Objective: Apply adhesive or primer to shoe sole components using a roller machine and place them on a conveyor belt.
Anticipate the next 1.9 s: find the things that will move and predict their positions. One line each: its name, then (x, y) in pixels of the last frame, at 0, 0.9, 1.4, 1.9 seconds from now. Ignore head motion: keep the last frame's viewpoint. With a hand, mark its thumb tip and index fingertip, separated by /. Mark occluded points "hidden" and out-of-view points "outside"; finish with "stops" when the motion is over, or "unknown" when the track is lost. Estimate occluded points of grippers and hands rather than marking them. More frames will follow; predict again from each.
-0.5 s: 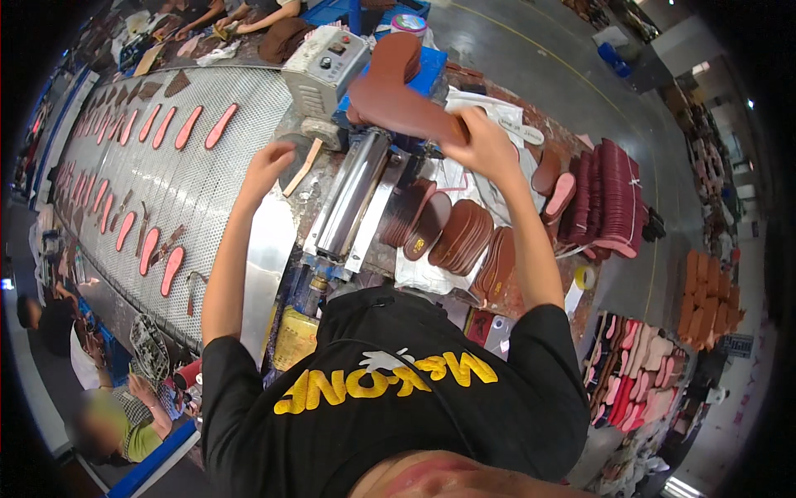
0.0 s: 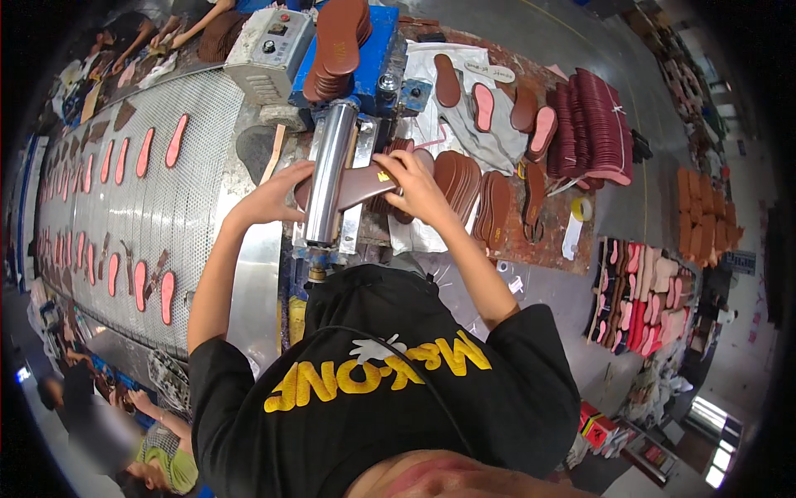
brown insole with pink underside: (352, 187) (199, 211) (214, 165) (220, 144)
left hand: (303, 218)/(315, 165) (182, 222)/(197, 219) (192, 187)/(201, 183) (221, 172)/(219, 168)
right hand: (392, 192)/(384, 159) (416, 304)/(412, 301) (407, 313)/(402, 308) (405, 325)/(404, 322)

